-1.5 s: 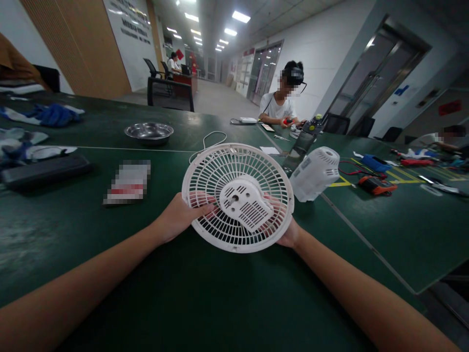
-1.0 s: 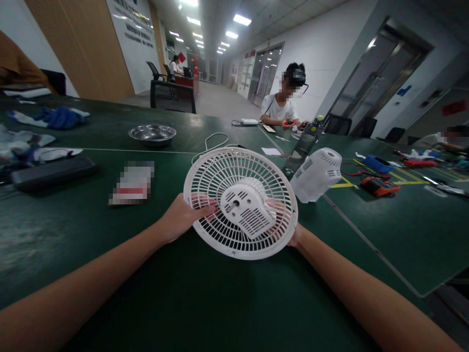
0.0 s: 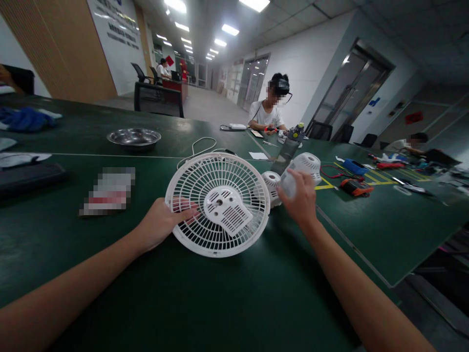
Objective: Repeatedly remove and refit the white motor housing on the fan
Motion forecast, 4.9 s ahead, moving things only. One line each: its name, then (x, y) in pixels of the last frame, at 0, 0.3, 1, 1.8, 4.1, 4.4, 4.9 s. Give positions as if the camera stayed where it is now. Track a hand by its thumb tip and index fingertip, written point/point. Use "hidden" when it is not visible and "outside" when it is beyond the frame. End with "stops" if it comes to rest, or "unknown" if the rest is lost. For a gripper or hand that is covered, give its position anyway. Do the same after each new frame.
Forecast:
white fan grille with motor: (218, 204) (217, 204) (218, 204) (218, 204) (225, 197) (224, 208) (211, 219)
stack of white motor housings: (303, 172) (300, 174) (285, 166) (310, 170) (302, 176) stops
left hand: (199, 210)/(198, 206) (200, 209)/(199, 206) (200, 210)/(199, 206) (200, 209)/(198, 207) (196, 203)/(196, 197) (172, 182)/(189, 195) (190, 196)/(191, 199)
right hand: (280, 187)/(289, 169) (290, 186)/(307, 176) (272, 184)/(290, 178) (308, 178)/(325, 171) unknown

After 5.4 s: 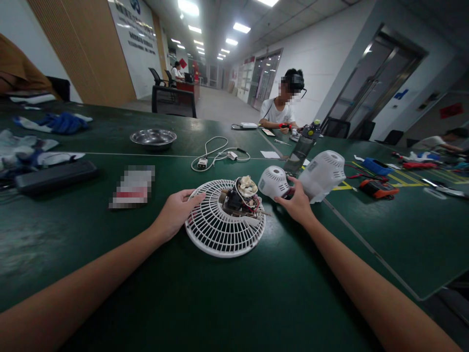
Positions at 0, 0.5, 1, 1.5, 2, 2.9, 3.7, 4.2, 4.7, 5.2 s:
white fan grille with motor: (226, 217) (226, 217) (224, 220) (223, 222) (223, 231) (221, 254) (228, 246) (228, 248) (229, 249) (230, 234)
white vented motor housing: (274, 184) (264, 179) (247, 186) (244, 196) (246, 202) (240, 212) (239, 213) (239, 215) (238, 217) (248, 206)
left hand: (206, 195)/(205, 191) (205, 195)/(206, 192) (205, 195)/(206, 191) (205, 195)/(206, 191) (204, 195)/(196, 205) (233, 239)/(232, 200) (226, 235)/(227, 180) (233, 246)/(232, 190) (229, 251)/(232, 193) (222, 234)/(231, 198)
right hand: (276, 197)/(287, 178) (284, 186)/(275, 182) (257, 213)/(269, 177) (255, 218)/(262, 180) (253, 227)/(258, 185) (246, 242)/(249, 193) (255, 241)/(256, 189) (252, 243)/(249, 195) (251, 248)/(248, 198) (263, 222)/(261, 184)

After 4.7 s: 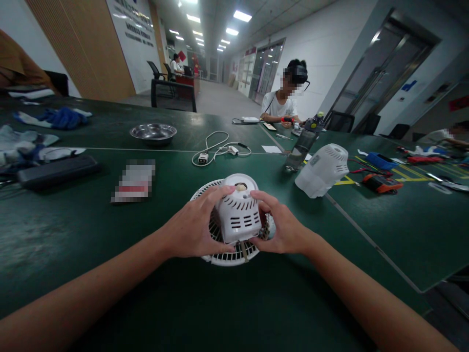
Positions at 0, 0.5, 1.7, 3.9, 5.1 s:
white fan grille with motor: (231, 242) (231, 228) (232, 230) (237, 197) (234, 195)
white vented motor housing: (240, 209) (250, 200) (249, 197) (288, 176) (292, 182)
stack of white motor housings: (322, 170) (322, 170) (322, 170) (322, 170) (344, 154)
left hand: (231, 245)/(233, 187) (224, 228)/(232, 191) (222, 229)/(231, 194) (216, 201)/(215, 198) (214, 199)/(214, 195)
right hand: (252, 241)/(249, 192) (264, 216)/(263, 178) (252, 214)/(252, 178) (282, 187)/(298, 168) (318, 171)/(343, 168)

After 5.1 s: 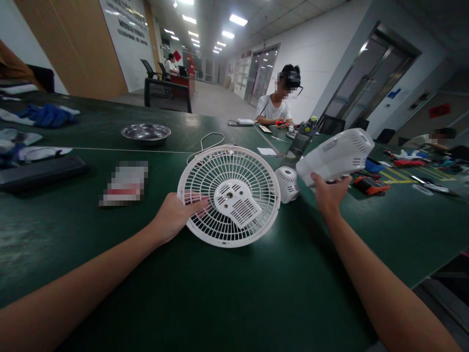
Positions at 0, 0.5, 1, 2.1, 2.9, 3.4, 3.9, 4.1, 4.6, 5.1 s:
white fan grille with motor: (229, 197) (229, 196) (228, 196) (228, 196) (229, 197) (231, 198) (240, 203) (236, 209) (223, 224) (224, 223)
white vented motor housing: (287, 184) hidden hidden hidden (277, 180) (275, 178) (270, 175) (270, 175) (270, 175) (267, 181)
stack of white motor housings: (336, 157) (302, 164) (323, 166) (335, 160) (315, 173) stops
left hand: (208, 201)/(209, 197) (209, 201)/(209, 197) (208, 201)/(208, 198) (208, 201)/(208, 197) (208, 201)/(209, 197) (206, 200)/(206, 198) (204, 193)/(206, 191) (188, 185)/(201, 186) (202, 190)/(200, 185) (208, 195)/(203, 186)
right hand: (311, 173)/(335, 170) (287, 181)/(305, 175) (312, 178)/(329, 173) (331, 168)/(360, 159) (269, 195)/(280, 189) (264, 195)/(252, 199) (266, 199)/(272, 196) (266, 203)/(281, 198) (256, 214)/(261, 198) (268, 195)/(280, 173)

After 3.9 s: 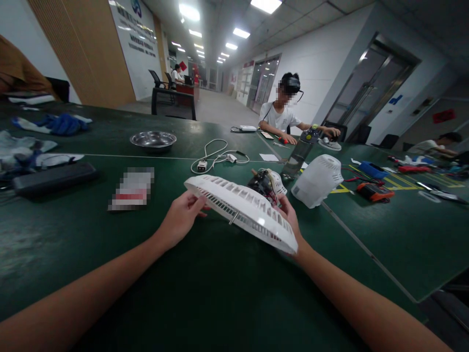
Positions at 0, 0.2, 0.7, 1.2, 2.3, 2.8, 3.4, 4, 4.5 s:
white fan grille with motor: (243, 209) (238, 216) (226, 230) (227, 230) (225, 233) (227, 240) (224, 254) (223, 255) (232, 249)
white vented motor housing: (278, 183) (278, 183) (278, 183) (269, 187) (244, 207) (248, 207) (245, 213) stops
left hand: (207, 199)/(210, 197) (192, 192)/(205, 192) (206, 197)/(203, 191) (211, 201)/(207, 192) (211, 201)/(206, 192) (230, 232)/(229, 197) (234, 241)/(227, 213) (235, 240)/(227, 212) (231, 249)/(226, 183)
right hand: (269, 206)/(274, 203) (268, 210)/(283, 204) (258, 221)/(264, 204) (270, 201)/(282, 180) (257, 229)/(268, 185) (258, 229)/(263, 187) (251, 239)/(259, 188) (251, 248)/(258, 190) (257, 246)/(256, 194)

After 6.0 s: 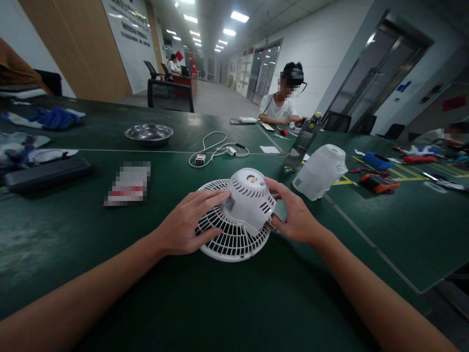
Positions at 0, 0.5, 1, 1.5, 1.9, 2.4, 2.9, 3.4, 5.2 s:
white fan grille with motor: (232, 227) (239, 230) (235, 222) (238, 209) (240, 199) (238, 199) (238, 199) (238, 199) (237, 203)
white vented motor housing: (250, 199) (257, 198) (257, 193) (255, 190) (253, 187) (251, 187) (251, 188) (251, 187) (289, 177)
left hand: (221, 230)/(229, 193) (225, 232)/(230, 194) (212, 199)/(213, 184) (198, 188)/(207, 179) (213, 204)/(218, 195) (213, 203)/(217, 196) (214, 204)/(218, 197) (214, 203)/(218, 197) (212, 204)/(214, 198)
right hand: (269, 218)/(263, 180) (259, 209)/(263, 180) (257, 220)/(267, 176) unknown

